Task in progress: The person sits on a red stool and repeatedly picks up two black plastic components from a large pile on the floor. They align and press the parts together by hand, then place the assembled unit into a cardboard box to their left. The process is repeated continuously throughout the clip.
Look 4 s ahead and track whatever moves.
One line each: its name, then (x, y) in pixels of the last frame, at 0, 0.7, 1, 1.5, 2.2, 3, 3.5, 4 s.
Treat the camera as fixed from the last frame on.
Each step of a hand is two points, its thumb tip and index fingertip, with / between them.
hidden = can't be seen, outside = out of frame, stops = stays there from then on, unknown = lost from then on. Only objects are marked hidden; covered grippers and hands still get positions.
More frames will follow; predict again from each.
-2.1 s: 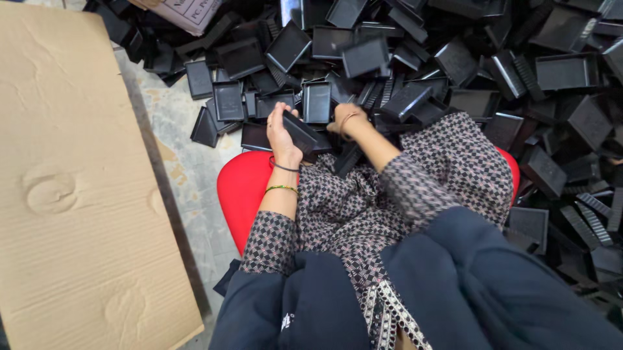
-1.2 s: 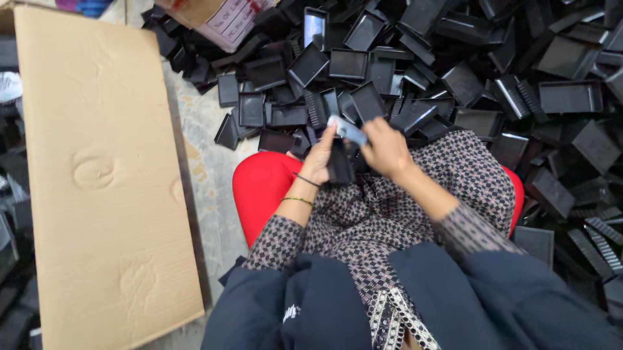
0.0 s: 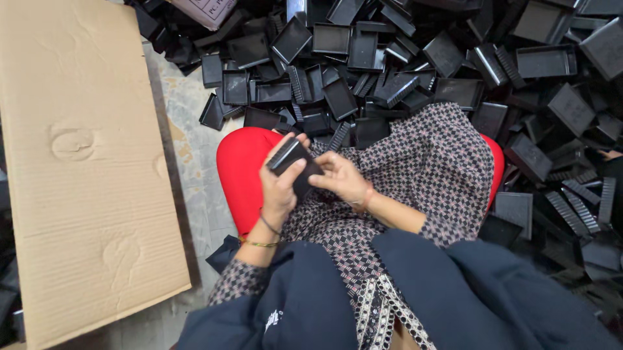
black plastic case half: (340, 98) (326, 92) (304, 127) (314, 155) (314, 140) (90, 163) hidden hidden
black plastic case half: hidden hidden hidden (340, 126) (323, 137) (95, 169) hidden hidden
black plastic case half: hidden hidden hidden hidden hidden (316, 115) (302, 128) (304, 139)
left hand: (302, 163)/(293, 137) (292, 114)/(263, 95) (293, 110)/(290, 91) (311, 123)/(320, 122) (280, 114)/(310, 106) (106, 154)/(75, 154) (296, 119)/(284, 115) (297, 122)/(295, 111)
right hand: (310, 179)/(309, 163) (333, 82)/(336, 74) (314, 96)/(319, 101) (347, 101)/(339, 91) (319, 163)/(327, 117) (307, 123)/(314, 119) (306, 147)/(313, 145) (329, 93)/(327, 71)

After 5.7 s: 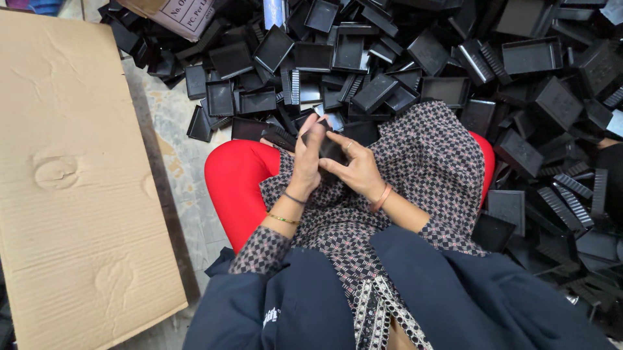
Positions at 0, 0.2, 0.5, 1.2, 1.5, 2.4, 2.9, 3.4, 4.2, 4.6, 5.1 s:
black plastic case half: (324, 146) (309, 161) (286, 188) hidden hidden hidden hidden hidden hidden hidden hidden
black plastic case half: (332, 147) (314, 161) (291, 189) hidden hidden hidden hidden hidden hidden hidden hidden
black plastic case half: hidden hidden hidden (276, 142) (260, 160) (315, 147) (316, 151) (319, 156) outside hidden hidden
black plastic case half: hidden hidden (282, 140) (278, 134) (277, 132) (323, 140) (324, 144) (325, 151) outside hidden hidden
black plastic case half: (258, 101) (258, 101) (258, 101) (258, 101) (258, 101) (258, 101) (258, 101) (258, 101) (258, 101) (256, 122) (257, 159)
left hand: (312, 129)/(317, 116) (310, 150)/(303, 129) (278, 178)/(270, 171) (275, 145)/(263, 135) (249, 150)/(236, 139) (280, 112)/(313, 108) (285, 118)/(315, 115) (280, 120)/(312, 117) outside (244, 116)/(227, 114) (245, 140)/(251, 137)
right hand: (325, 162)/(330, 134) (329, 164)/(324, 147) (306, 183)/(303, 173) (295, 158)/(297, 154) (281, 136)/(287, 122) (324, 157)/(327, 129) (324, 161)/(325, 135) (321, 170)/(322, 141) (280, 115)/(279, 102) (271, 131)/(272, 121) (265, 96)/(261, 95)

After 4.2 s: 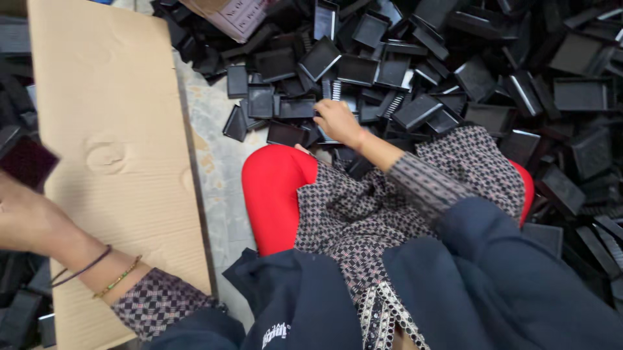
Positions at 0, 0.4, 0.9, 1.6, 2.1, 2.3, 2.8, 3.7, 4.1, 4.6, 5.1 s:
black plastic case half: (297, 108) (293, 129) (291, 165) (348, 163) (350, 169) (350, 175) (355, 167) (357, 168) (350, 164) (335, 162) hidden
black plastic case half: hidden hidden (292, 94) (355, 155) (350, 165) (349, 171) (357, 164) (360, 167) (351, 162) (335, 157) hidden
black plastic case half: (419, 111) (419, 111) (419, 111) (419, 111) (419, 111) (419, 111) (419, 111) (419, 111) (419, 111) (419, 111) (403, 108)
left hand: outside/(12, 197) (279, 120)/(261, 115) (276, 143)/(283, 140) (321, 127)/(347, 127) (350, 157)/(346, 128) (328, 150)/(345, 137) (320, 148)/(340, 136) (345, 150)/(349, 133) (355, 160)/(348, 132) (331, 170)/(323, 154) (71, 178)/(40, 182)
right hand: (313, 122)/(313, 109) (302, 137)/(304, 128) (299, 101)/(295, 100) (355, 176)/(362, 148) (367, 173)/(359, 156) (365, 179)/(356, 163) (350, 193)/(366, 154) (355, 191)/(364, 159) (366, 173)/(361, 161) (338, 188)/(342, 166) (412, 113)/(410, 96)

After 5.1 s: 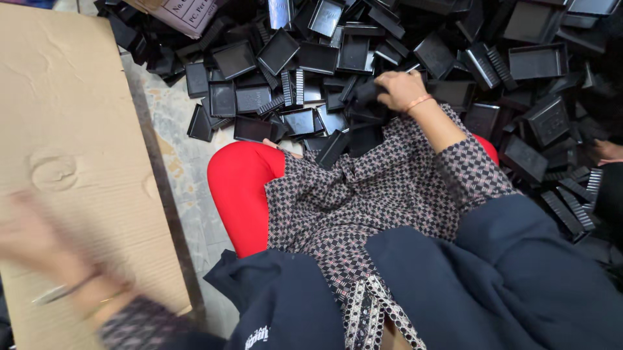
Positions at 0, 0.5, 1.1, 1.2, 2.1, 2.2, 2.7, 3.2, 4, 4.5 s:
black plastic case half: (370, 92) (319, 137) (313, 147) (327, 156) (317, 133) (316, 130) (300, 132) hidden hidden hidden
black plastic case half: hidden (399, 98) (336, 103) (347, 129) (327, 135) (325, 132) (306, 133) hidden hidden hidden
black plastic case half: hidden hidden hidden hidden (365, 109) (365, 109) (365, 109) (355, 109) (285, 124) (330, 157)
left hand: (27, 198)/outside (300, 115)/(301, 95) (316, 117)/(320, 115) (334, 126)/(341, 122) (318, 117)/(320, 107) (326, 125)/(319, 107) (305, 128)/(298, 103) (30, 226)/outside (273, 113)/(265, 106) (340, 122)/(345, 120)
right hand: (381, 97)/(377, 80) (331, 119)/(337, 124) (347, 110)/(348, 100) (343, 116)/(343, 101) (319, 151)/(327, 125) (318, 153)/(325, 126) (319, 146)/(317, 135) (356, 116)/(360, 110) (324, 129)/(321, 123) (367, 129)/(373, 120)

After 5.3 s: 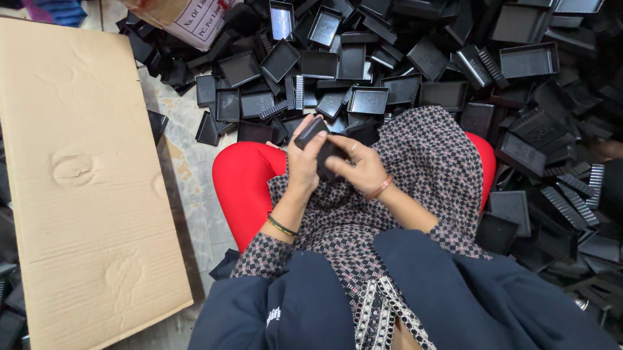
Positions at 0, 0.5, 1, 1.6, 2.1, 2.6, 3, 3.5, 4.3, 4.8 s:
black plastic case half: (314, 144) (162, 162) hidden hidden hidden hidden hidden hidden hidden hidden
black plastic case half: (322, 149) (168, 167) hidden hidden hidden hidden hidden hidden hidden hidden
black plastic case half: hidden hidden hidden (307, 125) (289, 140) (322, 159) (317, 154) (318, 157) hidden hidden
black plastic case half: hidden hidden hidden hidden (337, 106) (338, 142) (332, 138) (321, 152) hidden hidden
left hand: (322, 133)/(315, 114) (175, 171)/(156, 157) (249, 133)/(239, 123) (289, 123)/(280, 114) (273, 137)/(266, 116) (312, 144)/(319, 125) (292, 133)/(313, 121) (289, 139)/(304, 140) (230, 138)/(219, 132) (330, 165)/(311, 152)
right hand: (333, 161)/(335, 135) (327, 142)/(328, 133) (323, 132)/(320, 131) (326, 143)/(325, 136) (344, 128)/(352, 116) (340, 169)/(352, 138) (337, 156)/(343, 132) (326, 180)/(330, 160) (326, 152)/(321, 142) (331, 122)/(337, 103)

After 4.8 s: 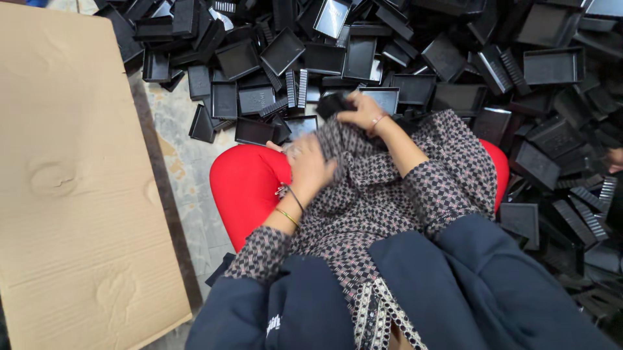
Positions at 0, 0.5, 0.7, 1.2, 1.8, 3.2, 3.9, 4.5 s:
black plastic case half: (334, 105) (342, 122) (329, 154) (317, 150) (340, 159) (322, 161) hidden hidden
black plastic case half: hidden hidden hidden (408, 88) (358, 122) (321, 150) hidden hidden
black plastic case half: hidden hidden hidden (186, 201) (186, 201) (186, 201) (198, 183) (209, 122)
left hand: (331, 162)/(310, 148) (340, 128)/(321, 114) (318, 116)/(328, 122) (315, 124)/(313, 125) (330, 113)/(349, 110) (307, 143)/(295, 152) (212, 183)/(176, 172) (201, 112)/(200, 105)
right hand: (333, 116)/(339, 96) (349, 132)/(362, 119) (347, 125)/(354, 116) (409, 98)/(410, 101) (353, 150)/(370, 114) (336, 154)/(335, 139) (342, 155)/(341, 146) (302, 142)/(291, 130)

